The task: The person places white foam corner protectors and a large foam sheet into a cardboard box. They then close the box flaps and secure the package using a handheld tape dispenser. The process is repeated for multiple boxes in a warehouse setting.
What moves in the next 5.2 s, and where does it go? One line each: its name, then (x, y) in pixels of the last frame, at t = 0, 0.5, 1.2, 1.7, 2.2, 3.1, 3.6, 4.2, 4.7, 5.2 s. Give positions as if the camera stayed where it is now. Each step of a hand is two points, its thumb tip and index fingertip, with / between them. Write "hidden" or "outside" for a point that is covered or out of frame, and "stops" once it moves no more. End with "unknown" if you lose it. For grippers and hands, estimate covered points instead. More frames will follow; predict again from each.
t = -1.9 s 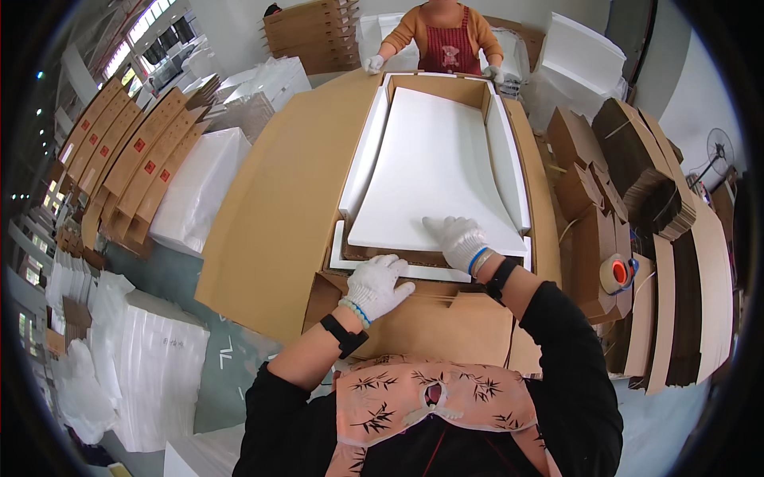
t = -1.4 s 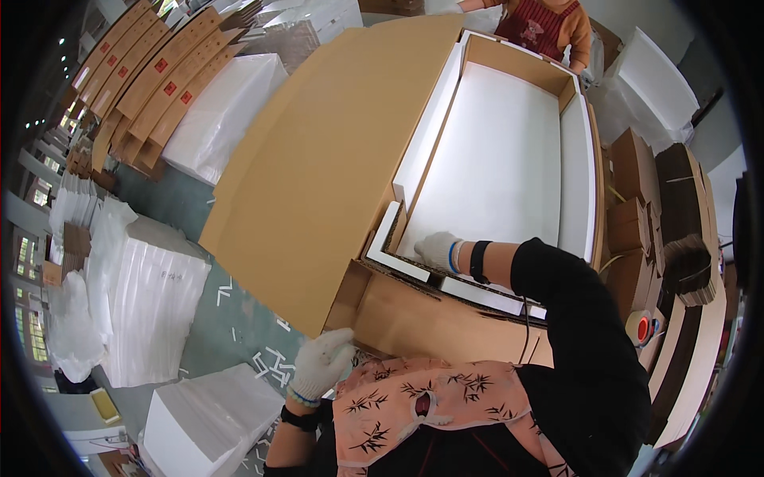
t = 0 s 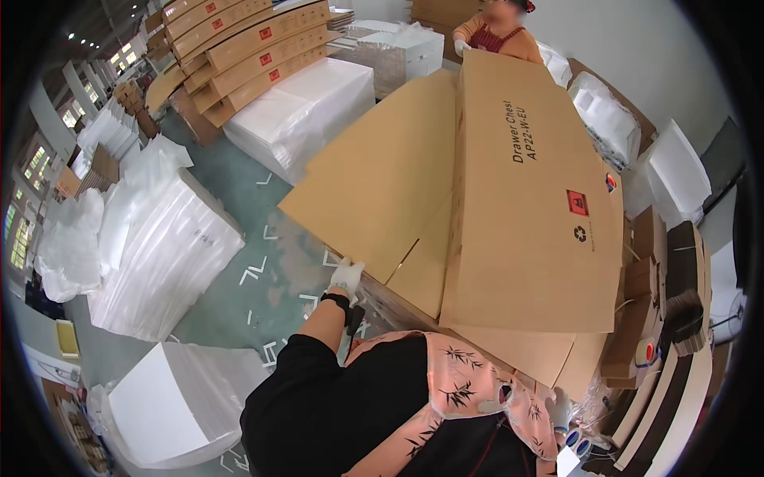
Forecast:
large printed cardboard carton: (501, 215) (486, 208) (472, 195) (474, 195) (481, 207) (509, 243) (499, 235) (456, 206) (499, 196) (582, 248)
left hand: (363, 266)/(358, 261) (347, 274)/(349, 267) (320, 305)/(322, 310) (335, 272)/(336, 272) (318, 254)/(322, 252) (331, 242)/(337, 249) (313, 244)/(321, 252) (327, 233)/(331, 233) (394, 229)/(391, 205) (566, 354)/(589, 332)
right hand: (551, 401)/(559, 391) (489, 363)/(497, 351) (424, 310)/(427, 284) (446, 269)/(450, 269) (457, 270)/(461, 268) (442, 253)/(455, 252) (447, 252)/(461, 253) (476, 262)/(490, 267) (520, 285)/(527, 289) (540, 338)/(538, 345)

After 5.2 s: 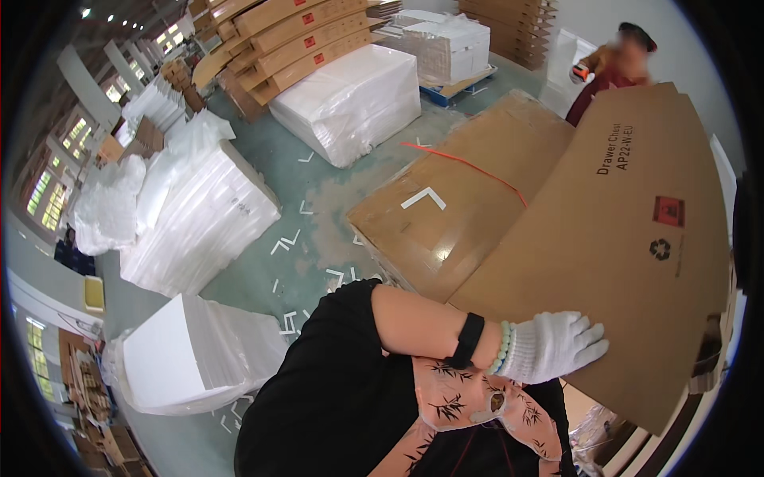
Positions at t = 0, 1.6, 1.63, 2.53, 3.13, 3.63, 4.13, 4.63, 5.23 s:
large printed cardboard carton: (609, 250) (589, 260) (587, 261) (566, 253) (562, 256) (560, 262) (568, 278) (557, 277) (540, 273)
orange and blue tape dispenser: (661, 386) (661, 386) (661, 386) (661, 386) (656, 384) (618, 342) hidden hidden (457, 217)
left hand: (570, 360)/(598, 339) (517, 246)/(502, 251) (514, 246)/(500, 252) (493, 253)/(516, 222) (491, 259)/(513, 225) (492, 262)/(516, 226) (503, 261)/(532, 234) (511, 214)/(533, 230) (504, 216)/(525, 235)
right hand: (555, 343)/(552, 350) (606, 385)/(617, 380) (604, 383)/(616, 375) (622, 368)/(624, 367) (654, 390)/(652, 387) (628, 336)/(626, 321) (547, 381)/(548, 368) (548, 360)/(553, 364) (462, 217)/(470, 218)

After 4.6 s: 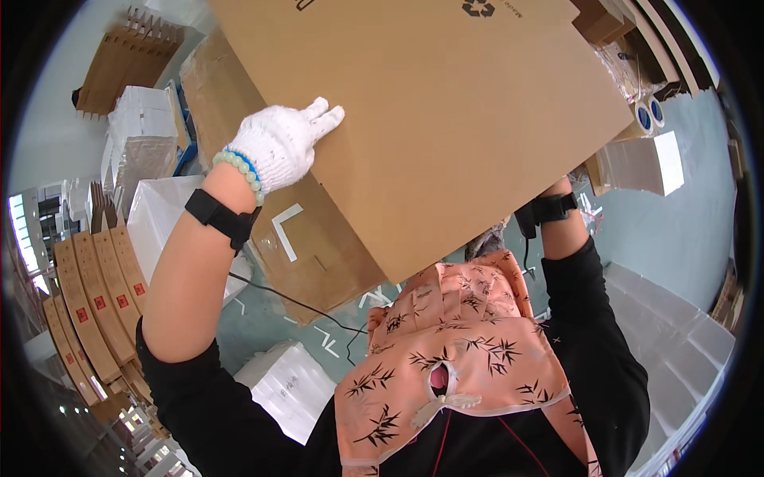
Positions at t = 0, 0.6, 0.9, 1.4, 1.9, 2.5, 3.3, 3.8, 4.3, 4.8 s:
large printed cardboard carton: (418, 83) (405, 112) (419, 116) (399, 47) (390, 32) (400, 26) (376, 35) outside outside outside
orange and blue tape dispenser: hidden (300, 216) (289, 205) (503, 273) (630, 87) (635, 48) stops
left hand: (302, 146)/(335, 110) (303, 160)/(339, 125) (307, 159)/(344, 121) (313, 166)/(333, 124) (398, 243)/(377, 193) (472, 209)/(458, 157) (460, 232)/(439, 191) (220, 387)/(204, 385) unknown
right hand: (527, 115)/(531, 106) (301, 208)/(307, 190) (279, 180)/(278, 166) (505, 282)/(499, 262) (616, 99)/(613, 105) (609, 47)/(615, 33) (597, 34)/(595, 25) (505, 20)/(501, 17) outside outside

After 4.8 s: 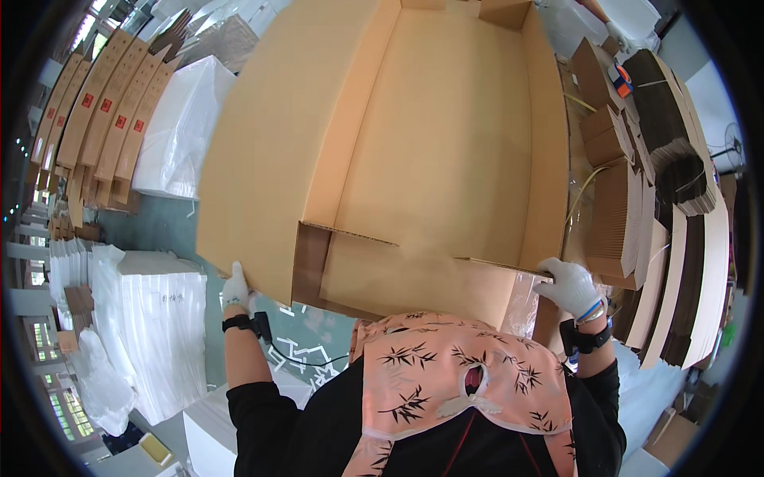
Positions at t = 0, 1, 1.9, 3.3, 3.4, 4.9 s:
large printed cardboard carton: (430, 155) (423, 163) (472, 160) (437, 154) (438, 156) (488, 209)
cardboard end insert: hidden hidden (633, 220) (664, 215) (654, 202) hidden
left hand: (239, 267)/(238, 271) (351, 219)/(329, 192) (299, 203)/(291, 176) (287, 216)/(275, 198) (288, 218)/(276, 199) (401, 260)/(401, 244)
right hand: (548, 286)/(552, 271) (351, 210)/(369, 214) (499, 253)/(512, 245) (672, 274)/(684, 258) (662, 266)/(678, 247) (468, 444)/(474, 445)

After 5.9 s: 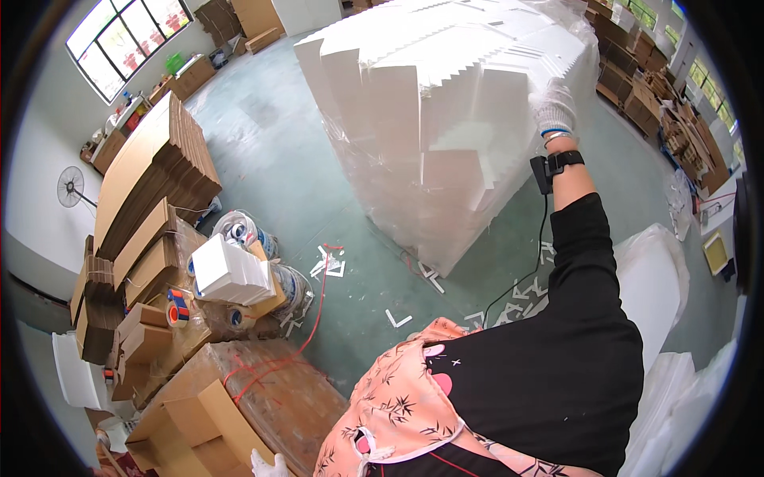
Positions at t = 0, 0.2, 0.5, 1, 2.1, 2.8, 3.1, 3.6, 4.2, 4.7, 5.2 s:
white foam corner protector: (507, 101) (525, 98) (462, 155) (223, 359) outside outside stops
white foam corner protector: (513, 110) (535, 112) (480, 176) (269, 357) outside outside (209, 474) (175, 427) stops
left hand: (280, 457)/(253, 452) (291, 443)/(265, 438) (284, 427)/(259, 412) (269, 403)/(224, 390) outside outside outside outside outside stops
right hand: (535, 93)/(551, 86) (575, 95)/(589, 89) (528, 142)/(531, 109) (265, 327)/(256, 314) outside outside (194, 466)/(196, 475) (187, 426)/(176, 428) (238, 281)/(235, 249) (239, 274)/(229, 255) (240, 274)/(233, 266)

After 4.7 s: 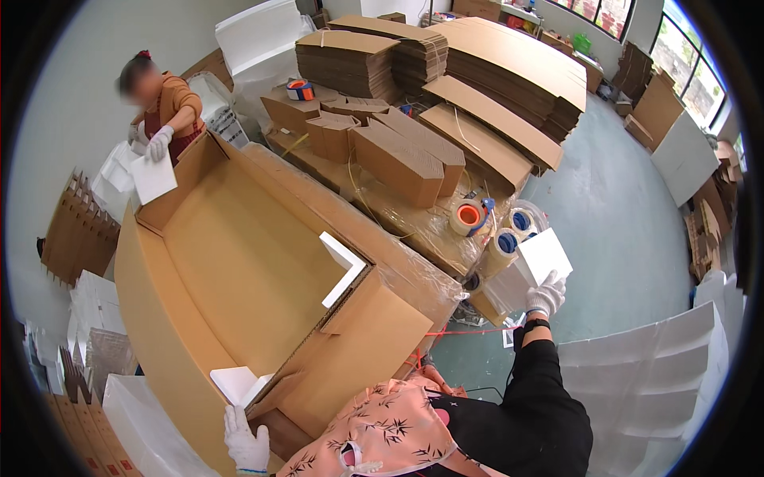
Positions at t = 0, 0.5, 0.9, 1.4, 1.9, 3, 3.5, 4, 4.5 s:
large printed cardboard carton: (245, 280) (245, 280) (245, 280) (245, 280) (245, 280) (246, 289) (252, 269) (251, 296) (253, 290)
small flat white foam pad: (546, 256) (543, 255) (545, 254) (308, 221) (288, 345) stops
long cardboard strip: (495, 116) (495, 116) (495, 116) (495, 116) (495, 116) (495, 116) (506, 123) (508, 123) (512, 121)
left hand: (262, 433)/(236, 409) (260, 433)/(237, 411) (256, 432)/(235, 409) (261, 428)/(240, 407) (265, 420)/(241, 400) (380, 389)/(349, 366) (382, 395)/(343, 373) (387, 395)/(346, 374) (389, 390)/(346, 371)
right hand: (540, 289)/(556, 271) (539, 288)/(543, 276) (549, 281)/(557, 267) (396, 232)/(384, 209) (320, 317)/(304, 317) (575, 214)/(573, 206) (536, 170)/(541, 163) (536, 164)/(537, 159) (545, 161)/(547, 157)

